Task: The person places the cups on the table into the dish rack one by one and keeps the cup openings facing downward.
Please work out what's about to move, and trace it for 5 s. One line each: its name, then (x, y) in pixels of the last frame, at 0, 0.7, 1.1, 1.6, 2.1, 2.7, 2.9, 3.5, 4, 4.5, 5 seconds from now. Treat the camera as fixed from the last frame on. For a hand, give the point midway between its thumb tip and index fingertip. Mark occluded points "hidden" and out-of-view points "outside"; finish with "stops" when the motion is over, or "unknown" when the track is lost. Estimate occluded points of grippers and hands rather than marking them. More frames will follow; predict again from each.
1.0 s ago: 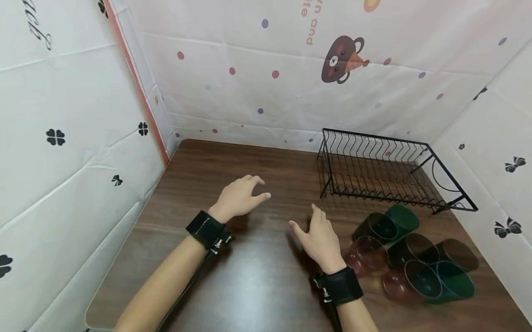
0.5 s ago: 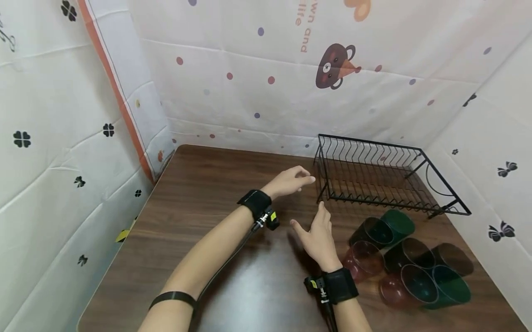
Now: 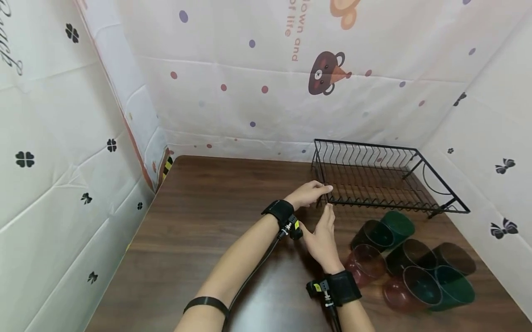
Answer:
black wire dish rack: (379, 179) (377, 177) (373, 178) (372, 178) (367, 177) (354, 178) (349, 179) (324, 179) (302, 181) (291, 181) (290, 181)
left hand: (330, 187) (330, 192) (325, 191) (324, 192) (317, 192) (301, 193) (295, 192) (261, 192) (238, 195) (225, 196) (224, 197)
right hand: (318, 212) (318, 209) (317, 212) (320, 212) (317, 210) (303, 212) (297, 212) (291, 221) (296, 220) (287, 220) (285, 219)

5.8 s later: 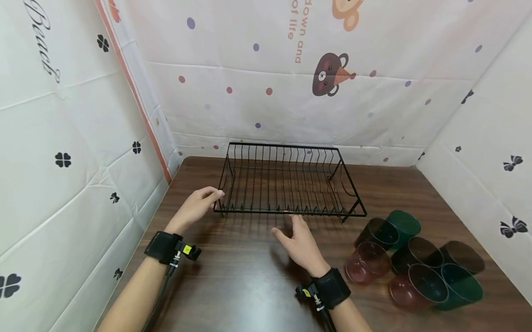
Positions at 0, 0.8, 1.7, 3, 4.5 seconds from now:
pink translucent cup: (367, 263) (367, 263) (366, 260) (301, 254) (278, 247)
left hand: (222, 194) (217, 192) (224, 200) (271, 251) (280, 255)
right hand: (281, 222) (354, 261) (366, 275) (300, 269) (277, 248)

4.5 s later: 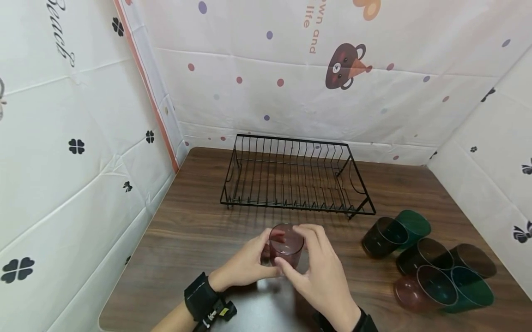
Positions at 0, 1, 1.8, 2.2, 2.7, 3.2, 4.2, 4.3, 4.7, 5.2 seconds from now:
left hand: (288, 253) (286, 253) (281, 249) (277, 244) (274, 240) (273, 236) (275, 232) stops
right hand: (286, 246) (286, 239) (294, 239) (296, 240) (297, 241) (297, 244) (294, 247) (294, 248) stops

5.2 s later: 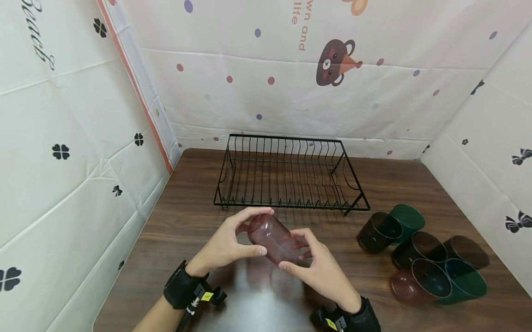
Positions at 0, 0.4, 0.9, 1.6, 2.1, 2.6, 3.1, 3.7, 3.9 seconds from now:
pink translucent cup: (275, 240) (275, 240) (279, 239) (280, 235) (276, 228) (265, 206) (258, 183) (246, 154) (245, 154)
left hand: (269, 232) (275, 232) (284, 235) (285, 232) (280, 222) (267, 199) (260, 177) (249, 144) (249, 144)
right hand: (285, 250) (282, 253) (279, 252) (279, 248) (283, 243) (306, 222) (333, 221) (369, 227) (373, 228)

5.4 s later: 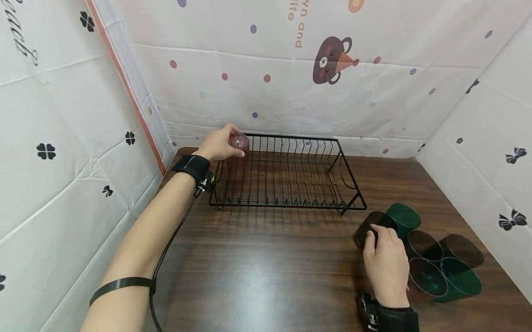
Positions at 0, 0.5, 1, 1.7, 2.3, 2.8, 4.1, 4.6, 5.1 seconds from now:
dark smoky translucent cup: (374, 230) (376, 231) (377, 231) (377, 232) (369, 235) (353, 237) (307, 236) (286, 239) (272, 241)
left hand: (242, 142) (240, 145) (240, 144) (240, 139) (243, 139) (259, 150) (270, 236) (269, 240) (268, 248)
right hand: (376, 230) (379, 231) (379, 232) (379, 234) (372, 238) (356, 241) (307, 246) (285, 252) (269, 256)

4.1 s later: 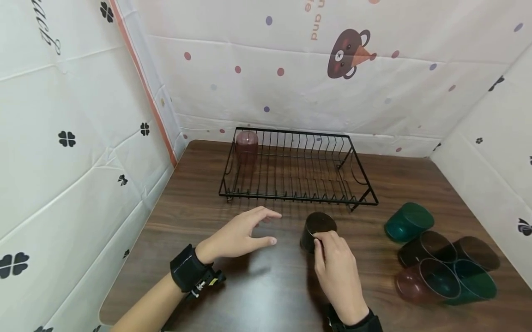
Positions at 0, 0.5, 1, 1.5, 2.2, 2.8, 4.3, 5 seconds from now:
dark smoky translucent cup: (318, 232) (297, 234) (282, 235) (277, 236) (275, 236) (279, 234) (283, 231) (285, 232)
left hand: (280, 230) (279, 235) (277, 242) (279, 245) (281, 247) (279, 245) (271, 225) (286, 223)
right hand: (317, 242) (294, 246) (279, 250) (277, 244) (276, 233) (283, 229) (295, 238) (291, 244)

